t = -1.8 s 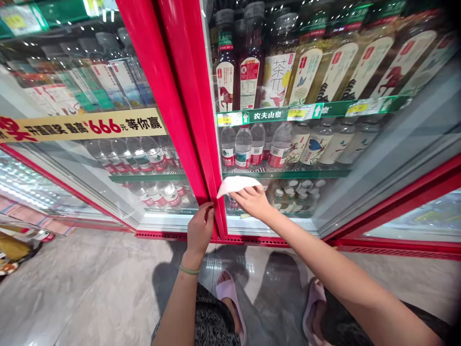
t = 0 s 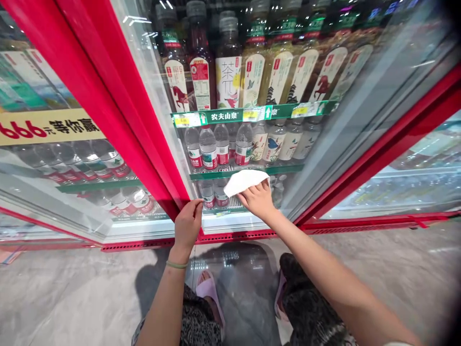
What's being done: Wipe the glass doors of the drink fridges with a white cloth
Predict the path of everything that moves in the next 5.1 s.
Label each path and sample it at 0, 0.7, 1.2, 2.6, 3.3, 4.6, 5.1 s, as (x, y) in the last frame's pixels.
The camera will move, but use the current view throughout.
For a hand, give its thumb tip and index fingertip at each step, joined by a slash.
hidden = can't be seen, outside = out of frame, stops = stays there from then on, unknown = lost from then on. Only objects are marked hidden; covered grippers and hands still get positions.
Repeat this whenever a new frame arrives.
white cloth: (245, 181) (281, 189) (314, 176) (277, 179) (230, 192) (299, 175) (317, 191)
left hand: (201, 205)/(203, 201) (240, 199)/(242, 195) (260, 197)/(261, 193) (240, 197)/(237, 184) (208, 200)/(205, 185) (251, 202)/(258, 187) (276, 198)/(284, 184)
right hand: (238, 197)/(238, 194) (271, 197)/(271, 196) (295, 190)/(295, 184) (266, 191)/(265, 188) (229, 201)/(223, 198) (287, 189)/(283, 183) (305, 193)/(305, 183)

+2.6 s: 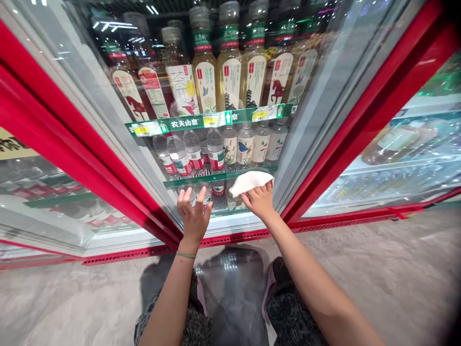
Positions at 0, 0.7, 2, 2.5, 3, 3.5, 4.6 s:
white cloth: (250, 182) (204, 197) (272, 176) (291, 191) (290, 178) (257, 199) (210, 196)
left hand: (209, 203)/(205, 190) (177, 207)/(171, 193) (221, 206)/(225, 192) (247, 202)/(251, 187) (245, 202)/(252, 188) (232, 203)/(240, 191) (178, 211)/(177, 196)
right hand: (239, 195)/(238, 191) (203, 207)/(197, 204) (261, 191)/(258, 184) (280, 193)/(279, 183) (279, 193)/(280, 182) (256, 203)/(254, 199) (204, 206)/(201, 202)

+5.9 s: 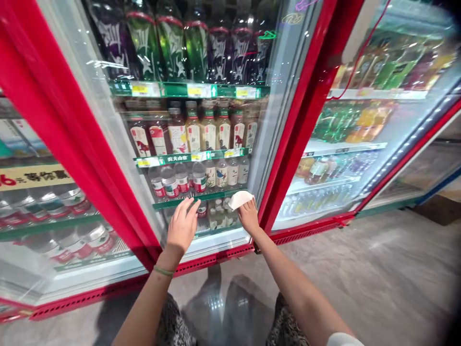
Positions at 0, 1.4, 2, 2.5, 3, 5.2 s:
white cloth: (241, 200) hidden outside outside outside hidden
red-framed glass door of the soda fridge: (357, 125) (357, 125) outside outside outside hidden
left hand: (194, 214)/(200, 201) outside outside outside outside unknown

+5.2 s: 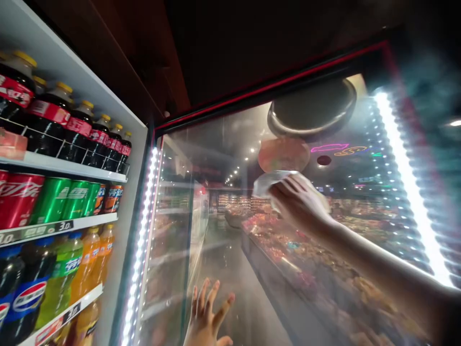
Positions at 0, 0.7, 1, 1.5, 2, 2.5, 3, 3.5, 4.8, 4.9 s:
white cloth: (282, 184) (219, 152) (207, 145) (193, 138) (169, 161) (179, 157) (187, 168) (200, 164) (261, 136) (280, 126)
red-framed glass door of the soda fridge: (281, 255) (236, 227) (228, 221) (226, 227) stops
left hand: (225, 329)/(233, 299) (204, 244)/(202, 214) (205, 246)/(203, 213) (194, 229)/(187, 199) (189, 240)/(178, 210) (186, 238)/(176, 211) (185, 234)/(176, 210) (203, 232)/(195, 207) (245, 234)/(245, 210) (245, 232)/(245, 210)
right hand: (271, 199)/(257, 194) (211, 156)/(210, 154) (201, 150)/(201, 146) (185, 147)/(184, 145) (164, 163)/(163, 162) (171, 167)/(170, 166) (186, 172)/(185, 171) (199, 169)/(195, 166) (256, 142)/(252, 143) (266, 136)/(262, 136)

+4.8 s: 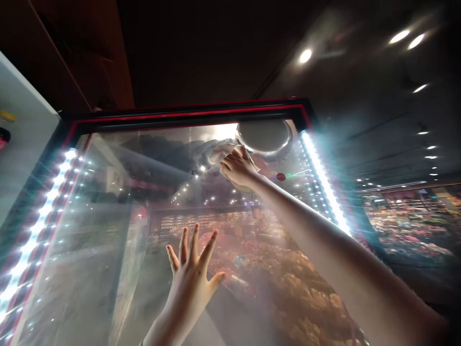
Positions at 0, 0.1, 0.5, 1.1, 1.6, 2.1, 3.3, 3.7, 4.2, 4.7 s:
white cloth: (228, 153) (246, 146) (263, 150) (288, 170) (258, 170) (251, 152) (186, 203) (224, 204) (254, 203) (275, 211)
left hand: (212, 265)/(215, 234) (212, 263)/(215, 234) (210, 263)/(213, 234) (213, 262)/(214, 234) (208, 266)/(211, 237) (207, 269)/(208, 239) (169, 290)/(162, 260) (194, 292)/(193, 260) (216, 284)/(216, 253) (225, 285)/(224, 254)
right hand: (224, 158)/(219, 158) (234, 153)/(228, 153) (256, 152)/(248, 153) (281, 173)/(273, 171) (252, 177)/(244, 174) (234, 159)/(230, 154) (193, 205)/(182, 200) (223, 212)/(217, 206) (253, 208)/(245, 201) unknown

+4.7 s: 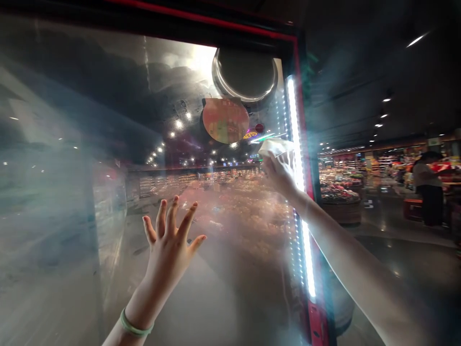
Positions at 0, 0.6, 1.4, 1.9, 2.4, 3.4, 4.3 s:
white cloth: (254, 161) (278, 170) (223, 191) (236, 160) (197, 174) (143, 154) (68, 173)
left hand: (198, 231)/(196, 204) (199, 231)/(196, 205) (191, 234)/(192, 209) (174, 245)/(168, 219) (161, 254)/(153, 227) (149, 265)/(140, 236) (132, 270)/(119, 240)

